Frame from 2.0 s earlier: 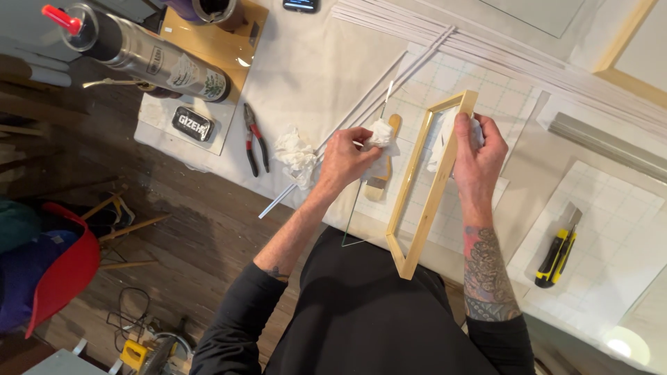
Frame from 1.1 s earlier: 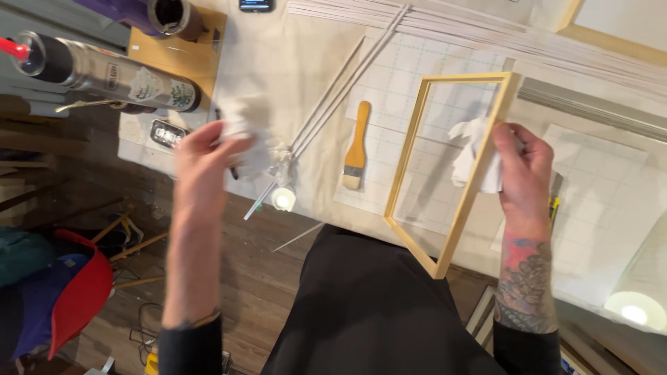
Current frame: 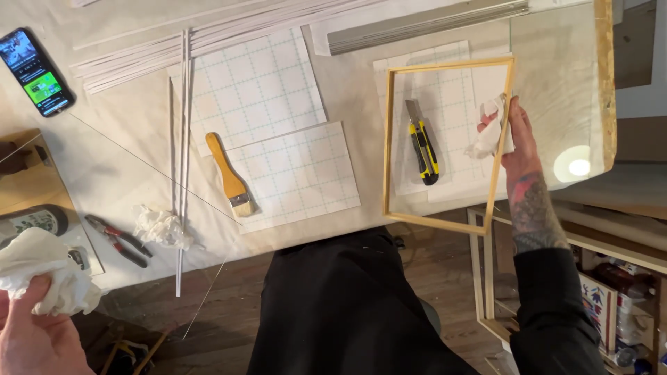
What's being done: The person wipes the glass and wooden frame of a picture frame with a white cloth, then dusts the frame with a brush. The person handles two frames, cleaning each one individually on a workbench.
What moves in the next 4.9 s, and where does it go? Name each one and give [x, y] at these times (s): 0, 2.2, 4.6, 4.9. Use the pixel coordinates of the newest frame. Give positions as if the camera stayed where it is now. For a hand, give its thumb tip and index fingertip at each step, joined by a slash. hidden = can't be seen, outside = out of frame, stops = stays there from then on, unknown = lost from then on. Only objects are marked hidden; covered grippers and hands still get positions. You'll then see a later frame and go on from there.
clear glass pane: [115, 229] hidden hidden outside
crumpled white cloth: [50, 271] outside outside outside
left hand: [38, 278]/[19, 265] outside outside outside
right hand: [519, 97]/[499, 114] [106, 345]/[102, 344] outside unknown

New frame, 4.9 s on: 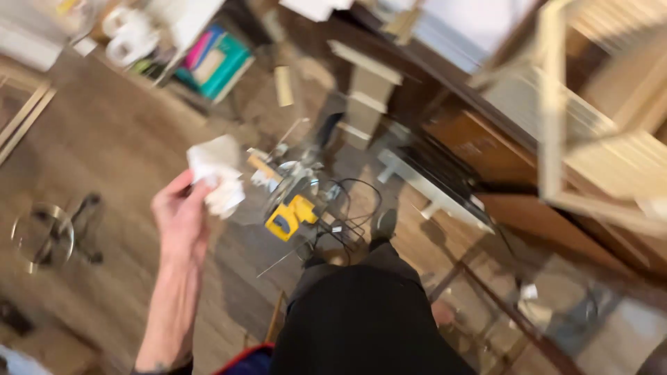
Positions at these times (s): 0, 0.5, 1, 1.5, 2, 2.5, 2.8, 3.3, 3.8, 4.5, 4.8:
light wooden picture frame: [615, 136] [338, 161] [329, 167] [328, 168] [252, 173] [152, 183] [25, 233] outside outside outside outside
clear glass pane: [279, 193] [232, 214] [234, 210] [235, 211] [181, 236] outside outside outside outside outside outside
crumpled white cloth: [218, 174] [190, 221] [198, 219] [195, 215] [143, 258] outside outside outside outside outside outside
left hand: [212, 183]/[207, 168] [185, 223]/[184, 209] [194, 227]/[192, 211] [190, 221]/[187, 205] [138, 262]/[134, 248] outside outside outside outside outside outside

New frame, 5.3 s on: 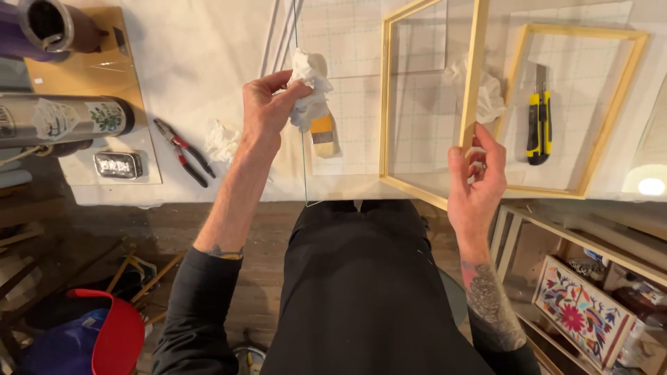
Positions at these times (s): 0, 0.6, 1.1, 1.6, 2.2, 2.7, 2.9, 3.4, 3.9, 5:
light wooden picture frame: [429, 99] [432, 102] [432, 101] [430, 100] [426, 95] [412, 95] [407, 98] [442, 95] [458, 92] [448, 93]
clear glass pane: [304, 102] [310, 106] [309, 105] [313, 103] [325, 104] [355, 107] [374, 106] [442, 95] [458, 92] [448, 93]
crumpled white cloth: [311, 89] [320, 80] [320, 79] [322, 78] [334, 80] [359, 92] [374, 101] [357, 135] [327, 167] [288, 113]
left hand: [306, 87]/[308, 77] [312, 78]/[312, 68] [313, 75]/[313, 65] [316, 75]/[315, 65] [328, 78]/[323, 65] [353, 89]/[344, 76] [370, 98]/[361, 83] [341, 127]/[352, 123] [334, 146]/[336, 133] [344, 109]/[340, 92]
right hand: [455, 150]/[474, 127] [452, 151]/[472, 128] [454, 149]/[474, 127] [453, 149]/[472, 127] [443, 151]/[468, 123] [419, 151]/[446, 111] [417, 152]/[442, 111] [486, 136]/[501, 109] [513, 122]/[516, 105] [505, 124]/[513, 107]

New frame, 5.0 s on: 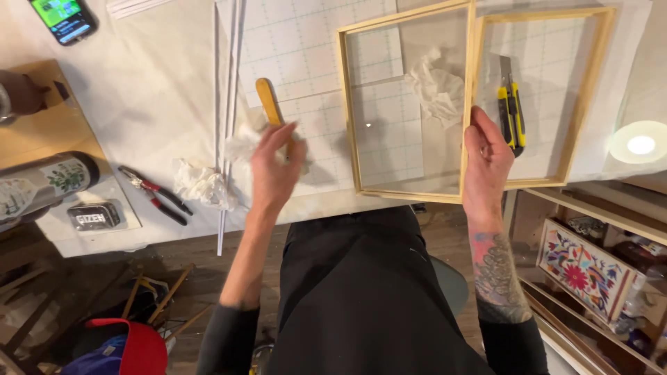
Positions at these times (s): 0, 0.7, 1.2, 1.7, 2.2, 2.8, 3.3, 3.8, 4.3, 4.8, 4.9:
light wooden picture frame: [409, 104] [405, 127] [405, 157] [427, 142] [421, 130] [427, 126] [419, 122] [418, 119] [371, 136] [341, 107] [347, 109]
clear glass pane: [409, 104] [405, 127] [405, 157] [427, 142] [421, 130] [427, 126] [419, 122] [418, 119] [371, 136] [341, 107] [347, 109]
crumpled white cloth: [250, 144] [259, 165] [259, 165] [259, 165] [260, 187] [154, 161] stops
crumpled white cloth: [438, 89] [438, 89] [444, 95] [224, 48] [250, 128] [129, 123] stops
flat brush with wooden handle: [276, 120] [276, 120] [276, 120] [276, 120] [276, 120] [271, 123] [179, 102] [172, 101] stops
left hand: [301, 140]/[294, 123] outside [403, 90]/[446, 98] [221, 81]/[212, 78] [249, 173]/[237, 156] [285, 136]/[257, 117] [197, 114]/[169, 98] [319, 49]/[310, 5] [321, 65]/[333, 48] [265, 68]/[264, 37] [259, 76]/[242, 45]
right hand: [469, 131]/[476, 110] [468, 172]/[478, 155] [462, 211]/[473, 209] [469, 199]/[478, 196] [467, 185]/[472, 178] [465, 170]/[470, 166] [465, 170]/[469, 161] [460, 162]/[465, 148] [456, 192]/[453, 169] [418, 181]/[416, 161] [416, 158]/[423, 137]

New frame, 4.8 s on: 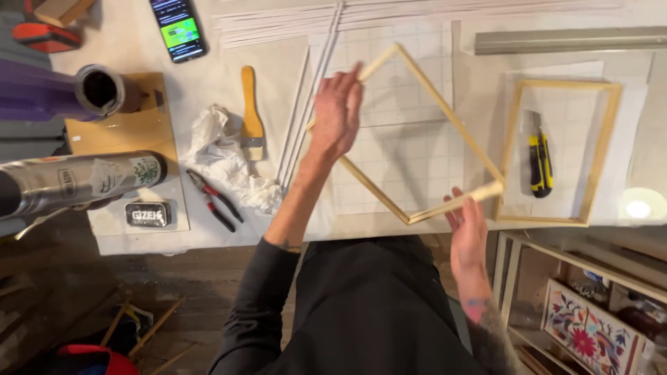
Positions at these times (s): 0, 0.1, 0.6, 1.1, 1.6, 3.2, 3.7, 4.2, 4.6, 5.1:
light wooden picture frame: [558, 151] [558, 151] [558, 151] [558, 151] [558, 151] outside outside outside outside hidden
light wooden picture frame: [404, 135] [409, 137] [406, 129] [401, 119] [399, 118] [406, 127] stops
clear glass pane: [404, 135] [409, 137] [406, 129] [401, 119] [399, 118] [406, 127] stops
left hand: [363, 91]/[365, 68] [353, 98]/[343, 73] [348, 134]/[330, 117] [346, 133]/[327, 113] [345, 138]/[327, 116] [320, 312]/[320, 298] unknown
right hand: [475, 202]/[468, 187] [476, 180]/[477, 166] [471, 118]/[474, 111] [474, 115]/[478, 98] [470, 121]/[476, 99] [476, 45]/[481, 34] outside outside [397, 35]/[400, 26] [477, 157]/[486, 130]

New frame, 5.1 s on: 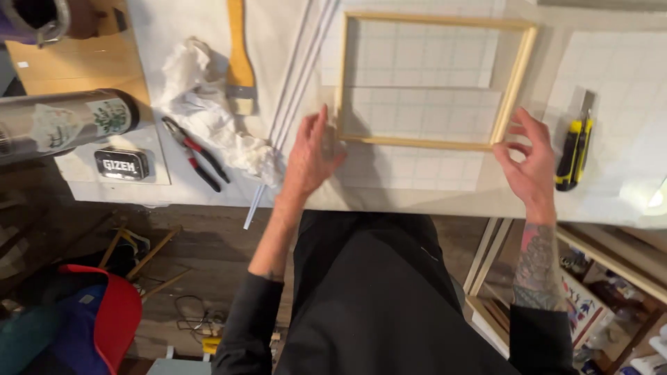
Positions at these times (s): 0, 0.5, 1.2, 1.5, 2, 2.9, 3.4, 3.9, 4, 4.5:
light wooden picture frame: [429, 83] [425, 83] [428, 88] [428, 88] [428, 88] [428, 88] [425, 94] [426, 90] [426, 91] [350, 100]
clear glass pane: [429, 83] [425, 83] [428, 88] [428, 88] [428, 88] [428, 88] [425, 94] [426, 90] [426, 91] [350, 100]
flat brush with wooden handle: [240, 57] [240, 57] [240, 57] [240, 57] [236, 55] [525, 160] [512, 128] [509, 128] [517, 131] [533, 75]
left hand: [343, 156]/[323, 105] [355, 145]/[339, 93] [315, 169]/[311, 181] [333, 169]/[329, 153] [252, 88]/[231, 73] [373, 142]/[351, 111] [339, 114]/[330, 94] [343, 116]/[331, 91] [340, 119]/[328, 92] [250, 210]/[242, 178]
right hand: [505, 142]/[524, 110] [510, 130]/[516, 98] [530, 128]/[532, 125] [522, 129]/[532, 114] [495, 144]/[490, 148] [519, 155]/[506, 146] [506, 125]/[510, 110] [500, 127]/[508, 111] [503, 131]/[514, 111] [494, 97]/[500, 52]

